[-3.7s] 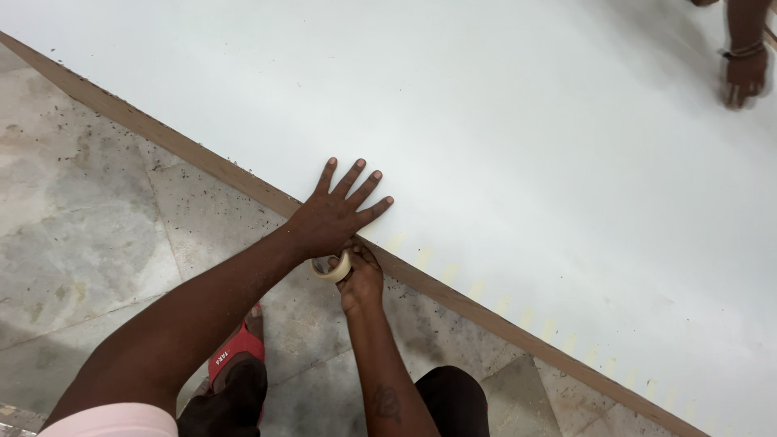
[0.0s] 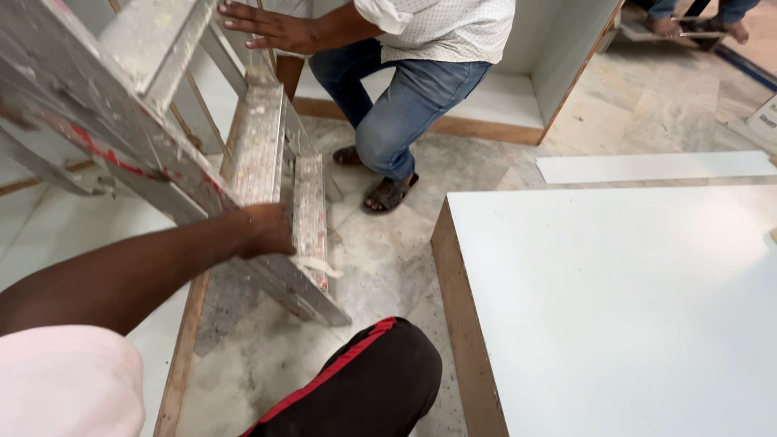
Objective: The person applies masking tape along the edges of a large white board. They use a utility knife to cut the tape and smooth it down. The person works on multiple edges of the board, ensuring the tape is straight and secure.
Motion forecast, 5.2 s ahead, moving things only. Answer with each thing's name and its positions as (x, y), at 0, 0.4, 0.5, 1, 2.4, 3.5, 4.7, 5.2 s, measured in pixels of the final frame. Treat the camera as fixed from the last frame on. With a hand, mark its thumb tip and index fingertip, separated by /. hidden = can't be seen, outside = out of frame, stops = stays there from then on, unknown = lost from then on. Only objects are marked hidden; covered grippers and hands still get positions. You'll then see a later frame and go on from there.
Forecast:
roll of masking tape: hidden outside outside outside (459, 425) (451, 424) stops
paint-stained aluminium stepladder: (194, 152) (248, 169) (268, 173) hidden hidden hidden hidden hidden
left hand: (257, 246)/(282, 250) (262, 227)/(286, 225) (309, 248)/(334, 236) (552, 430)/(584, 402) (472, 431)/(475, 423) (512, 424)/(513, 417) (518, 430)/(542, 422) (491, 432)/(540, 427)

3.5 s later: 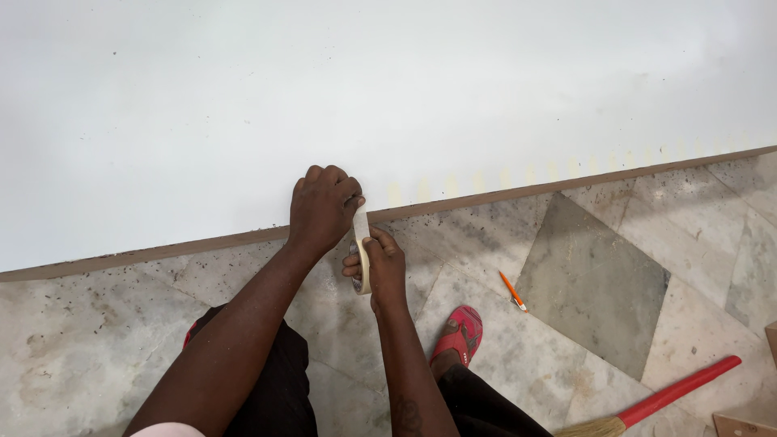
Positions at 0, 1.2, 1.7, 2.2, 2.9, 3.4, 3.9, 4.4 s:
roll of masking tape: (361, 262) (356, 256) (357, 254) (338, 265) (351, 249) (333, 253) (315, 265) (316, 264)
left hand: (361, 201)/(354, 198) (364, 194)/(357, 167) (365, 220)/(360, 170) (364, 222)/(362, 168) (356, 245)/(353, 216) (331, 227)/(325, 229) (318, 202)/(312, 203) (321, 202)/(314, 202)
right hand: (368, 240)/(360, 230) (363, 226)/(354, 227) (364, 225)/(358, 221) (355, 241)/(346, 237) (351, 251)/(355, 225) (332, 250)/(351, 223) (323, 240)/(315, 244) (325, 239)/(316, 243)

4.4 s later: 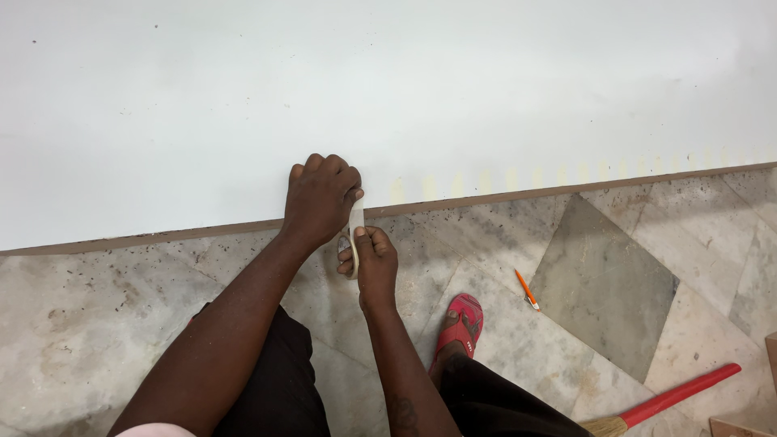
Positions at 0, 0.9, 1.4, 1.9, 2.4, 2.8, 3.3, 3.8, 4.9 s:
roll of masking tape: (350, 254) (352, 252) (350, 246) (350, 246) (355, 242) (337, 261) (326, 277) (343, 286) (332, 263)
left hand: (360, 192)/(353, 192) (363, 191)/(355, 191) (362, 181)/(351, 148) (353, 214)/(360, 167) (355, 219)/(360, 167) (309, 183)/(301, 155) (316, 225)/(302, 156) (287, 236)/(279, 196) (328, 202)/(322, 204)
right hand: (360, 229)/(349, 233) (362, 228)/(352, 232) (360, 224)/(352, 225) (359, 222)/(349, 220) (384, 212)/(365, 221) (333, 249)/(334, 237) (319, 269)/(326, 244) (331, 282)/(344, 246) (329, 239)/(332, 225)

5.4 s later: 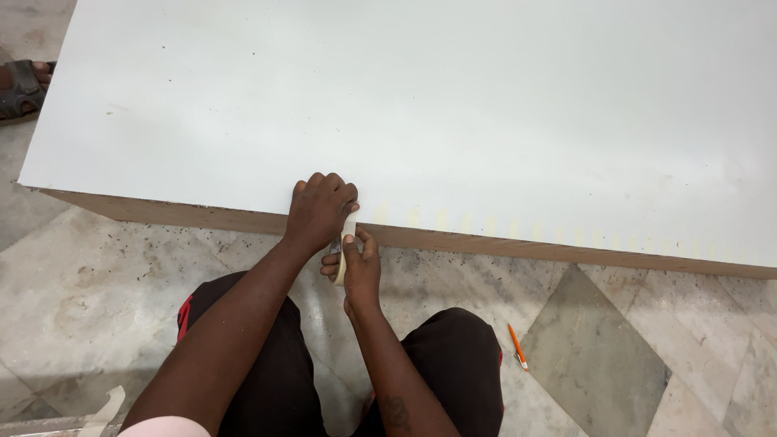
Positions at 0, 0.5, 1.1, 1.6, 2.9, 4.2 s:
roll of masking tape: (341, 260) (332, 263) (338, 256) (327, 286) (300, 276) (296, 264)
left hand: (356, 205)/(348, 204) (359, 200)/(350, 168) (342, 228)/(356, 184) (344, 223)/(356, 185) (327, 203)/(323, 205) (322, 227)/(327, 176)
right hand: (349, 235)/(351, 229) (345, 240)/(336, 242) (347, 233)/(341, 233) (336, 269)/(333, 264) (314, 242)/(311, 248) (314, 245)/(309, 240)

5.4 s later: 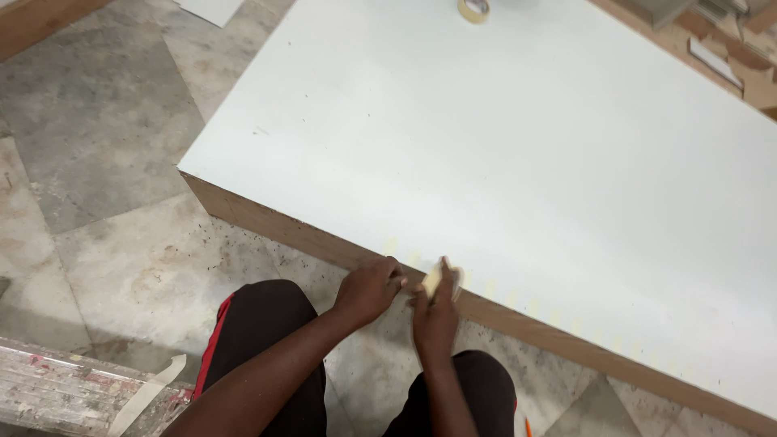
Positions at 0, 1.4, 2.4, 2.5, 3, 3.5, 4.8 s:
roll of masking tape: (439, 282) (473, 216) (476, 224) (473, 225) (462, 220) hidden (424, 190)
metal file with black and yellow handle: hidden hidden (403, 127) (398, 129) (412, 112) (444, 225) (185, 126)
left hand: (404, 281)/(395, 275) (328, 154)/(334, 155) (422, 141)/(390, 126) (414, 143)/(391, 126) (396, 167)/(387, 160) (420, 246)/(398, 222) (153, 171)/(190, 167)
right hand: (418, 286)/(445, 260) (429, 253)/(471, 193) (433, 256)/(468, 191) (432, 258)/(466, 190) (432, 256)/(465, 188) (488, 172)/(470, 192) (115, 70)/(142, 83)

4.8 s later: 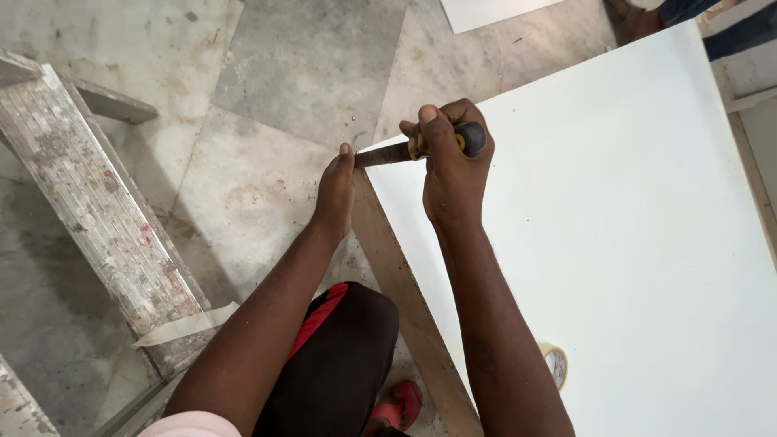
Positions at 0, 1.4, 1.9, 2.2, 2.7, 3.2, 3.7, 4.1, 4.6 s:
metal file with black and yellow handle: (410, 149) (420, 179) (427, 209) (409, 223) (424, 240) (434, 255) (438, 275) (433, 291) (447, 287)
left hand: (344, 146)/(363, 152) (351, 187)/(354, 179) (361, 207)/(364, 197) (365, 201)/(369, 201) (360, 227)/(364, 224) (369, 237)/(370, 232) (379, 242)/(377, 233) (374, 258)/(378, 251) (388, 251)/(387, 252)
right hand: (431, 108)/(438, 130) (436, 172)/(442, 190) (443, 205)/(446, 219) (419, 210)/(422, 220) (435, 244)/(441, 255) (452, 270)/(459, 281) (456, 295)/(464, 304) (449, 314)/(455, 318) (460, 306)/(459, 299)

